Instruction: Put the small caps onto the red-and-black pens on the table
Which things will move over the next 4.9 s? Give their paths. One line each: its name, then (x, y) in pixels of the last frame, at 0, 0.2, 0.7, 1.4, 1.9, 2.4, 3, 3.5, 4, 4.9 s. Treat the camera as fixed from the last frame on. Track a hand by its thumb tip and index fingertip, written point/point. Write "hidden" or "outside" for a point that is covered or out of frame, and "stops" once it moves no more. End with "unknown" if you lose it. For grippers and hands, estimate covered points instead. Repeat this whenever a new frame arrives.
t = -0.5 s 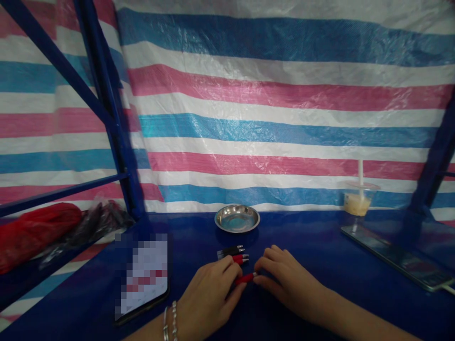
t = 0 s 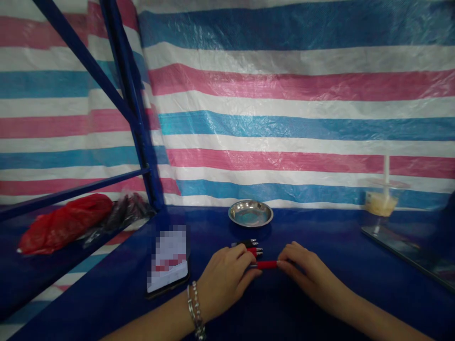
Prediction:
small silver pen cap: (274, 263) (275, 263) (280, 261) (284, 259) (287, 258) hidden hidden (319, 251) stops
left hand: (258, 272)/(256, 268) (260, 273)/(255, 271) (259, 268)/(255, 270) (261, 271)/(255, 275) (255, 257)/(250, 280) (258, 281)/(248, 271) (255, 264)/(250, 257) (257, 259)/(252, 252) (256, 260)/(253, 249) (260, 263)/(258, 250)
right hand: (280, 264)/(281, 274) (279, 264)/(283, 278) (278, 270)/(280, 268) (278, 263)/(275, 259) (288, 260)/(282, 261) (307, 245)/(304, 243) (290, 224)/(290, 222) (268, 243)/(273, 252) (266, 252)/(268, 252) (268, 245)/(272, 256)

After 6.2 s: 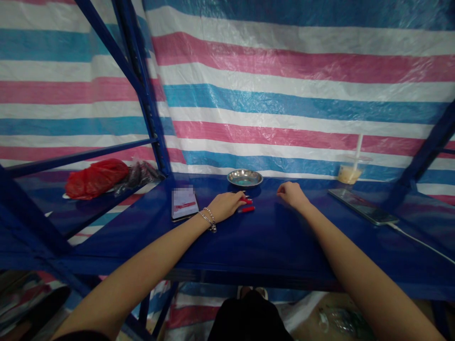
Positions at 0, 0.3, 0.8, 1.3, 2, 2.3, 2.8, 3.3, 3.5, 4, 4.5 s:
left hand: (246, 203)/(244, 201) (245, 201)/(241, 202) (240, 202)/(238, 198) (240, 204)/(236, 201) (244, 200)/(240, 200) (244, 199)/(241, 198) (243, 198)/(240, 201) (237, 191)/(236, 202) (235, 190)/(233, 204) (232, 196)/(231, 201) (229, 196)/(230, 194)
right hand: (280, 194)/(278, 195) (279, 197)/(280, 197) (274, 194)/(275, 192) (265, 194)/(266, 194) (254, 197)/(258, 202) (255, 193)/(256, 198) (254, 194)/(255, 196) (256, 194)/(253, 196) (259, 197)/(254, 201) (286, 200)/(282, 201) (288, 202)/(282, 201)

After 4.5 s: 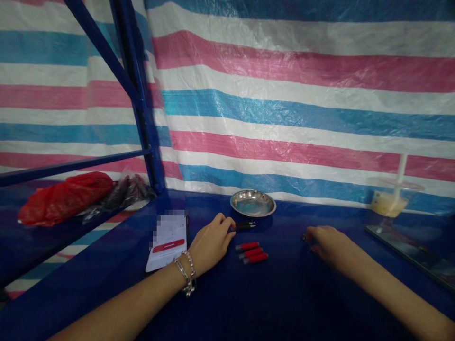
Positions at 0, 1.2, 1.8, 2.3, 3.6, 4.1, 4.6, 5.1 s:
black pen: (242, 227) (248, 226) (268, 249) (263, 244) (246, 240) stops
black pen: (243, 224) (243, 224) (243, 224) (243, 224) (252, 224) (270, 240) (270, 243) (269, 251)
small silver pen cap: (253, 226) hidden (283, 249) (287, 247) hidden hidden hidden hidden
small silver pen cap: (252, 224) (252, 224) hidden hidden (264, 223) (284, 239) hidden hidden
left hand: (234, 233)/(236, 229) (241, 232)/(240, 230) (253, 249)/(257, 248) (250, 244)/(255, 244) (242, 228)/(243, 228) (254, 242)/(256, 244) (257, 245)/(257, 245) (258, 255)/(254, 246)
right hand: (318, 246)/(308, 241) (279, 250)/(276, 243) (281, 254)/(281, 256) (284, 249)/(282, 248) (290, 235)/(290, 238) (283, 239)/(286, 254) (281, 244)/(281, 242) (293, 256)/(284, 257)

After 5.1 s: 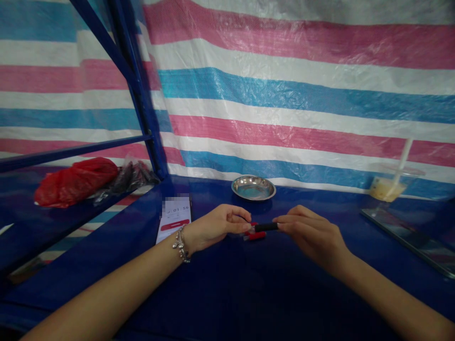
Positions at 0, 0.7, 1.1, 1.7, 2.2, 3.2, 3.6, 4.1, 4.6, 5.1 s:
black pen: (244, 219) (244, 219) (244, 219) (244, 219) (244, 219) (246, 222) (245, 221) (254, 224) stops
black pen: (265, 227) (262, 241) (265, 236) (261, 228) (248, 214) (244, 218) (243, 218) (251, 221) stops
left hand: (255, 231)/(252, 224) (251, 246)/(254, 237) (252, 233)/(248, 232) (256, 221)/(251, 225) (242, 205)/(247, 212) (253, 242)/(248, 217) (253, 241)/(249, 217) (252, 244)/(256, 220) stops
right hand: (287, 232)/(279, 232) (288, 248)/(281, 250) (294, 246)/(286, 251) (288, 246)/(276, 244) (285, 228)/(276, 229) (309, 226)/(303, 222) (302, 222)/(295, 213) (276, 241)/(266, 218) (271, 243)/(263, 221) (270, 244)/(261, 224)

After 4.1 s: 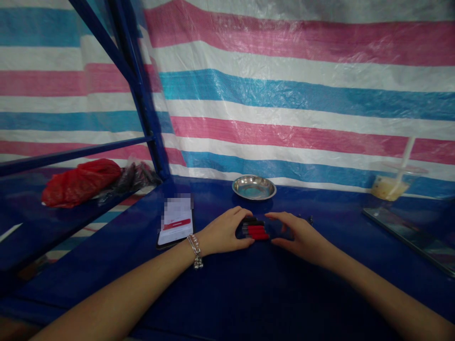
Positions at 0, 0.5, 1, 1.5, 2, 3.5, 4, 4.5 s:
red pen: (259, 237) (258, 237) (258, 237) (257, 238) (256, 236) (256, 237) (258, 237) (259, 226)
left hand: (253, 243)/(256, 220) (254, 244)/(257, 220) (254, 245)/(257, 221) (253, 244)/(256, 221) (252, 243)/(255, 220) (248, 218)/(241, 228) (249, 242)/(246, 237) (251, 231)/(248, 229)
right hand: (277, 240)/(267, 217) (271, 242)/(264, 220) (270, 243)/(261, 224) (269, 243)/(261, 224) (269, 243)/(261, 223) (300, 208)/(297, 206) (303, 227)/(298, 224) (286, 222)/(284, 220)

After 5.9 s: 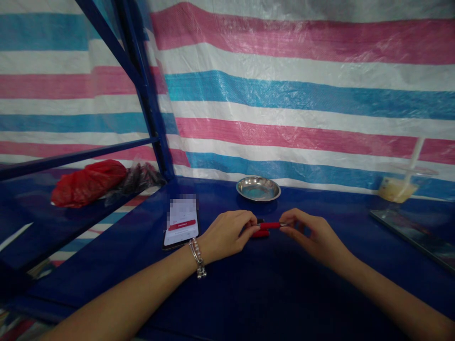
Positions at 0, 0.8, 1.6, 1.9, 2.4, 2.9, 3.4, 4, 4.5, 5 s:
red pen: (268, 225) (268, 226) (268, 228) (269, 230) (248, 214) (251, 220) (258, 223) stops
red pen: (259, 231) (259, 231) (259, 231) (259, 231) (259, 231) (259, 231) (259, 231) (265, 239) (269, 231) (269, 229)
left hand: (259, 230)/(256, 229) (257, 224)/(256, 228) (257, 228)/(256, 229) (258, 229)/(257, 228) (239, 214)/(237, 215) (243, 221)/(241, 221) (247, 220)/(245, 220) (258, 252)/(251, 248) (260, 236)/(257, 235) (261, 234)/(257, 232)
right hand: (282, 230)/(279, 222) (282, 231)/(283, 235) (283, 231)/(283, 237) (282, 231)/(285, 242) (301, 218)/(301, 216) (315, 225)/(314, 224) (306, 223)/(304, 222) (291, 226)/(287, 223) (282, 236)/(282, 229) (280, 227)/(278, 227)

